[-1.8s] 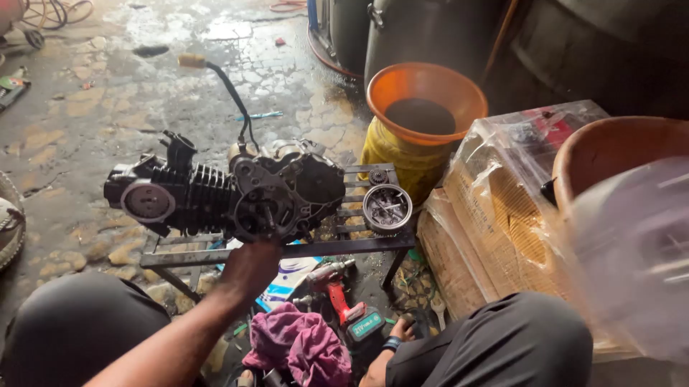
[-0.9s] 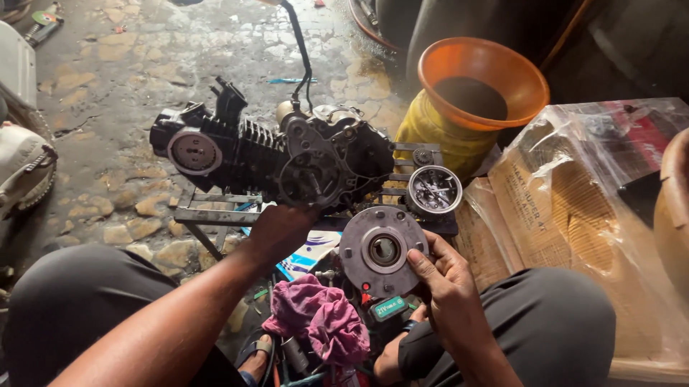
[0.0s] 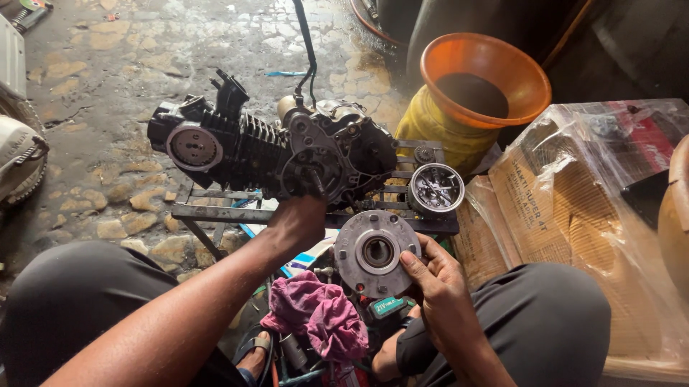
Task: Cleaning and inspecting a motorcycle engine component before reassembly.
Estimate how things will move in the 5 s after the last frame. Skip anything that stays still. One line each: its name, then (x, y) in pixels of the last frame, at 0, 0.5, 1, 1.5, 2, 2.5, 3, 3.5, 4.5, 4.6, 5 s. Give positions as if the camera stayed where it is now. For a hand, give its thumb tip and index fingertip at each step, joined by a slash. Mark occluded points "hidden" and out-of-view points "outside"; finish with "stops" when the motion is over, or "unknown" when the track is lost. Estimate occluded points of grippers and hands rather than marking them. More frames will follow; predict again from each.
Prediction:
round gray metal engine plate: (378, 253) (360, 253) (342, 259) (289, 234) (295, 228) (300, 224) (311, 249) (321, 274) (337, 288) (339, 290) (347, 296)
pink cloth rag: (317, 315) (317, 315) (339, 341) (371, 321) (312, 238) (298, 301) (312, 278) (340, 275) (325, 273) (341, 262) (364, 268)
left hand: (310, 220)/(313, 223) (327, 208)/(370, 237) (308, 200)/(376, 204) (252, 187)/(309, 175) (272, 197)/(318, 184) (277, 195)/(312, 187) (319, 202)/(342, 239) (293, 222)/(346, 224) (349, 304)/(358, 274) (359, 309)/(365, 282) (366, 320)/(370, 266)
right hand: (403, 252)/(392, 235) (393, 249)/(378, 233) (313, 334)/(316, 331) (368, 311)/(363, 294) (318, 199)/(327, 187) (307, 245)/(314, 239) (325, 267)/(331, 241) (340, 229)/(346, 229) (333, 262)/(335, 247) (352, 239)/(350, 231) (367, 233)/(360, 220)

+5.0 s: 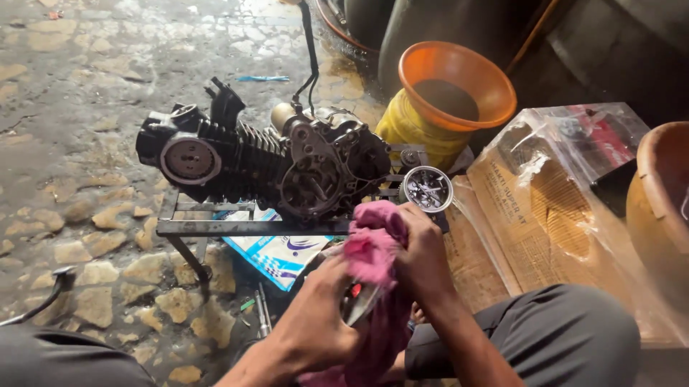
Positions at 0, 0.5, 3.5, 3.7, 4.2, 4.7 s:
round gray metal engine plate: (361, 298) hidden (319, 309) (317, 300) (340, 295) hidden
pink cloth rag: (377, 269) (340, 283) (371, 287) (367, 282) (364, 265) (323, 291)
left hand: (382, 319)/(382, 266) (372, 320)/(371, 287) (313, 324)/(351, 271) (313, 328)/(354, 251) (356, 327)/(359, 282) (356, 348)/(364, 313)
right hand: (375, 234)/(366, 223) (365, 267)/(354, 253) unknown

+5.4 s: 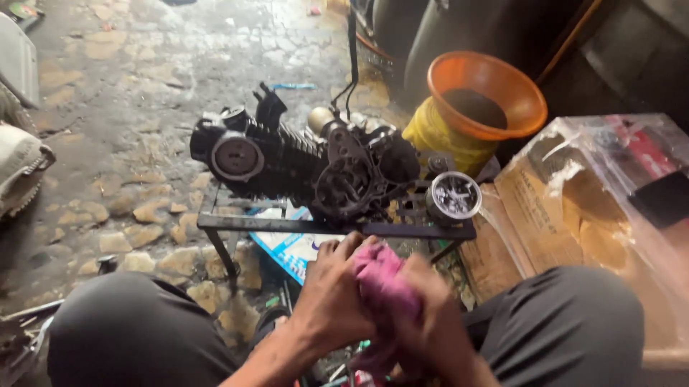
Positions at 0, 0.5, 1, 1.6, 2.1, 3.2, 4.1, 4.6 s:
round gray metal engine plate: hidden (380, 290) (337, 276) (355, 288) (350, 280) (342, 292) (351, 295) (344, 266)
pink cloth rag: (384, 285) (407, 266) (368, 256) (421, 304) (420, 304) (427, 327) (420, 301) (373, 353)
left hand: (382, 317)/(376, 246) (379, 321)/(384, 258) (350, 272)/(363, 269) (357, 264)/(365, 264) (344, 255)/(355, 257) (341, 265)/(351, 257) (347, 258)/(360, 257) (332, 232)/(355, 234)
right hand: (381, 298)/(380, 285) (410, 249)/(402, 242) (379, 260)/(377, 243) (413, 304)/(416, 282) (435, 300)/(426, 295) (419, 299)/(413, 292) (429, 264)/(424, 258) (368, 349)/(362, 320)

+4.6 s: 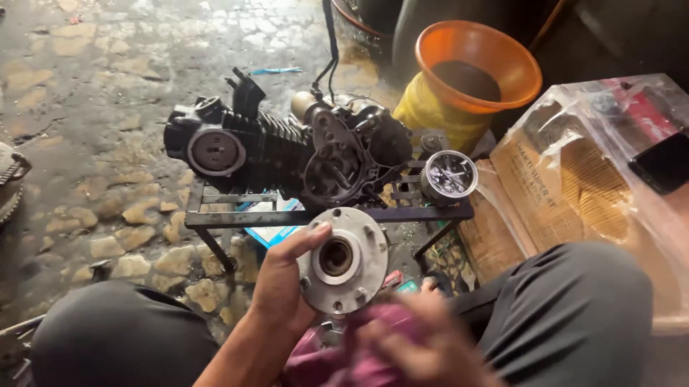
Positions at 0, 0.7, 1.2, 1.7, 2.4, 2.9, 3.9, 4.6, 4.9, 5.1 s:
round gray metal engine plate: (341, 259) (355, 266) (342, 270) (346, 275) (342, 277) (373, 291) (363, 289) (334, 254) (339, 257) (350, 261)
pink cloth rag: (377, 346) (397, 263) (383, 285) (393, 273) (429, 262) (405, 255) (405, 270) (381, 340) (389, 326) (362, 316)
left hand: (327, 226)/(352, 226) (339, 240)/(353, 240) (337, 240)/(343, 243) (344, 244)/(346, 248) (343, 237)/(353, 236) (374, 256)/(388, 258) (366, 254)/(377, 264) (326, 218)/(342, 221) (331, 221)/(349, 227) (346, 230)/(367, 238)
right hand: (371, 342)/(364, 313) (398, 245)/(402, 240) (389, 254)/(390, 241) (400, 254)/(394, 243) (437, 241)/(431, 226) (395, 248)/(387, 226) (395, 260)/(386, 253) (406, 302)/(384, 282) (423, 309)/(413, 302) (354, 307)/(377, 287)

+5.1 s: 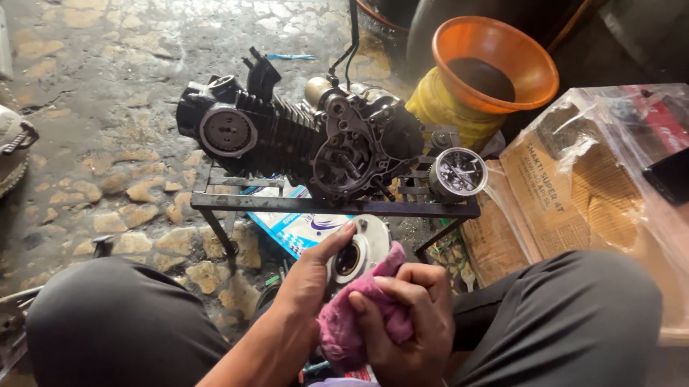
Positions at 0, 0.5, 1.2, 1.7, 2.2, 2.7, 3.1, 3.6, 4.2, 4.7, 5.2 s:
round gray metal engine plate: (353, 256) (354, 272) (347, 267) (351, 274) (350, 274) (350, 284) (334, 254) (345, 238) (329, 232) (371, 296) (368, 255)
pink cloth rag: (364, 312) (428, 310) (385, 352) (394, 354) (421, 345) (409, 350) (447, 353) (436, 276) (453, 279) (430, 265) (423, 267)
left hand: (350, 224)/(371, 233) (354, 232)/(368, 238) (350, 224)/(361, 230) (358, 232)/(365, 234) (359, 232)/(367, 235) (366, 248)/(367, 241) (332, 221)/(344, 226) (321, 206)/(340, 195) (313, 213)/(308, 194) (366, 258)/(373, 244) (342, 226)/(348, 208)
right hand: (356, 302)/(381, 284) (472, 263)/(461, 274) (384, 299)/(393, 306) (393, 316)/(406, 321) (452, 289)/(445, 298) (410, 299)/(408, 300) (434, 334)/(428, 330) (429, 326)/(433, 298) (452, 272)/(449, 249) (426, 260)/(434, 234) (427, 294)/(430, 262)

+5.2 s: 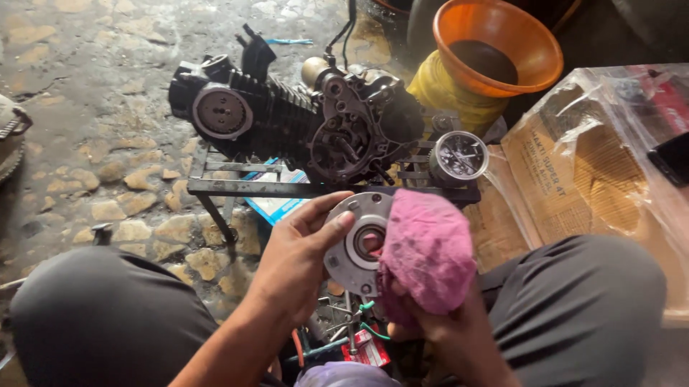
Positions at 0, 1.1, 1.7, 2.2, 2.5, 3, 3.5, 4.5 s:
round gray metal engine plate: (369, 243) (370, 248) (331, 252) (338, 241) (341, 246) (333, 241) (325, 229) (332, 256)
pink cloth rag: (425, 256) (429, 247) (375, 271) (428, 240) (398, 235) (388, 255) (414, 291) (397, 270)
left hand: (343, 214)/(350, 196) (344, 221)/(344, 200) (321, 211)/(336, 215) (341, 197)/(338, 213) (348, 204)/(342, 216) (342, 197)/(337, 208) (330, 186)/(321, 206) (340, 201)/(339, 229)
right hand: (429, 283)/(433, 251) (426, 270)/(426, 242) (401, 282)/(400, 268) (425, 254)/(426, 224) (392, 253)/(405, 222) (379, 291)/(392, 242) (443, 277)/(427, 264) (394, 261)/(393, 246)

